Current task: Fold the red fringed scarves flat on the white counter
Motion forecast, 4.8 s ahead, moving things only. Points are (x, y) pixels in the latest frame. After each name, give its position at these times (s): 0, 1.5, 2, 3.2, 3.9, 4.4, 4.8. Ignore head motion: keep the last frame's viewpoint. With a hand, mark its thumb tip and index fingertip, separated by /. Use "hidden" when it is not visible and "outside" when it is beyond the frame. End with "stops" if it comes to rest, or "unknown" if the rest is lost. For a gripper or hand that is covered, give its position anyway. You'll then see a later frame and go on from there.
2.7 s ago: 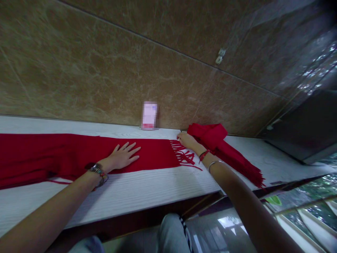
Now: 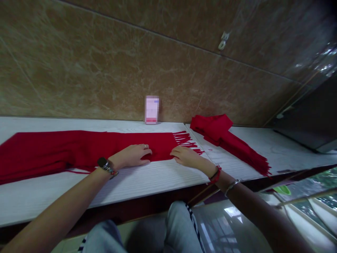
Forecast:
left hand: (149, 161)/(152, 155) (142, 159)/(145, 161) (141, 164)/(144, 167) (147, 154)/(151, 155) (145, 161)/(155, 161) (149, 165)/(160, 165) (161, 177)/(166, 165)
right hand: (174, 157)/(170, 157) (181, 157)/(176, 157) (184, 161)/(177, 162) (180, 157)/(176, 158) (182, 160)/(176, 162) (183, 162)/(179, 164) (167, 141)/(164, 138)

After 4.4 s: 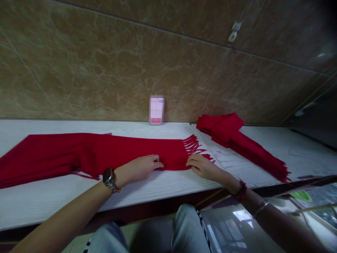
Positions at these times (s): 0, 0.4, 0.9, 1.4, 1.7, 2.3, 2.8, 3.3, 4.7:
left hand: (154, 168)/(165, 168) (166, 181)/(171, 168) (167, 182)/(172, 168) (169, 181)/(174, 168) (169, 181)/(174, 168) (154, 158)/(152, 147) (155, 155)/(151, 143) (148, 148)/(145, 140) (162, 163)/(167, 156)
right hand: (190, 164)/(185, 167) (172, 142)/(170, 139) (171, 140)/(169, 139) (158, 141)/(157, 141) (155, 141)/(153, 139) (173, 140)/(172, 140) (167, 152)/(164, 141) (157, 152)/(156, 141) (191, 156)/(187, 157)

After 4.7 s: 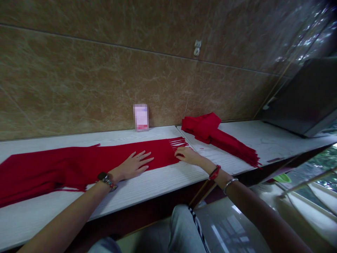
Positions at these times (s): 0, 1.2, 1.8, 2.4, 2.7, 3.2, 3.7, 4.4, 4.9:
long red fringed scarf: (100, 161) (101, 161) (101, 162) (102, 163) (101, 163) (102, 164) (95, 161) (102, 167) (105, 166)
left hand: (149, 167)/(154, 159) (156, 153)/(157, 155) (154, 155)/(157, 154) (157, 167)/(164, 161) (161, 160)/(163, 155) (156, 157)/(152, 147) (129, 150)/(123, 145) (95, 152)/(90, 142) (56, 158)/(56, 152)
right hand: (177, 156)/(173, 158) (173, 160)/(165, 152) (175, 155)/(172, 155) (178, 155)/(173, 157) (191, 156)/(182, 155) (159, 150)/(157, 143) (154, 149)/(152, 141) (136, 154)/(135, 144) (134, 156)/(133, 149)

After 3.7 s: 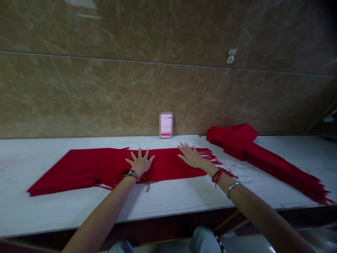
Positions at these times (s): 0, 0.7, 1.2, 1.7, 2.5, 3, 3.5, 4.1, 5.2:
long red fringed scarf: (125, 162) (131, 168) (133, 168) (126, 169) (126, 168) (129, 169) (133, 167) (133, 165) (140, 174)
left hand: (154, 155)/(148, 149) (127, 154)/(123, 144) (98, 155)/(98, 150) (57, 170)/(58, 169) (61, 185)/(76, 180) (111, 172)/(115, 160) (122, 156)/(130, 150) (113, 152)/(114, 152) (137, 180)/(141, 173)
right hand: (178, 158)/(176, 149) (161, 160)/(159, 150) (159, 162)/(157, 154) (133, 180)/(129, 170) (150, 178)/(137, 177) (149, 186)/(141, 178) (174, 152)/(170, 147) (182, 147)/(181, 147) (208, 173)/(201, 173)

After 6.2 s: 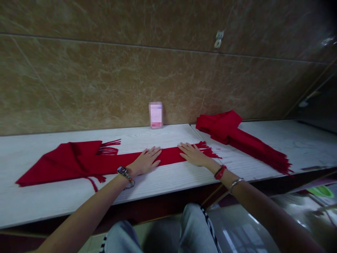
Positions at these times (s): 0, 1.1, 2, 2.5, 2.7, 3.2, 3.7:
long red fringed scarf: (125, 160) (115, 165) (114, 163) (117, 163) (117, 162) (116, 164) (122, 163)
left hand: (160, 161)/(162, 152) (141, 166)/(145, 156) (140, 163)/(142, 153) (162, 158)/(161, 148) (160, 158)/(158, 148) (36, 169)/(35, 166) (48, 168)/(53, 169)
right hand: (181, 155)/(177, 147) (157, 163)/(153, 153) (191, 154)/(188, 146) (178, 154)/(174, 146) (189, 151)/(186, 144) (118, 172)/(114, 162) (134, 169)/(129, 160)

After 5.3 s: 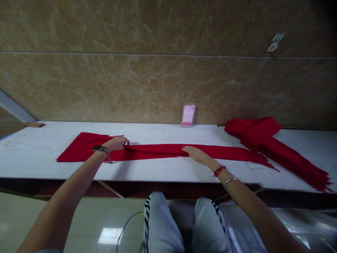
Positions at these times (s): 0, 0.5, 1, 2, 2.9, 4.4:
long red fringed scarf: (150, 151) (150, 152) (150, 151) (157, 149) (157, 148) (151, 149)
right hand: (189, 154)/(181, 150) (191, 156)/(183, 152) (189, 159)/(182, 152) (216, 151)/(214, 143) (237, 156)/(235, 158) (209, 158)/(205, 155)

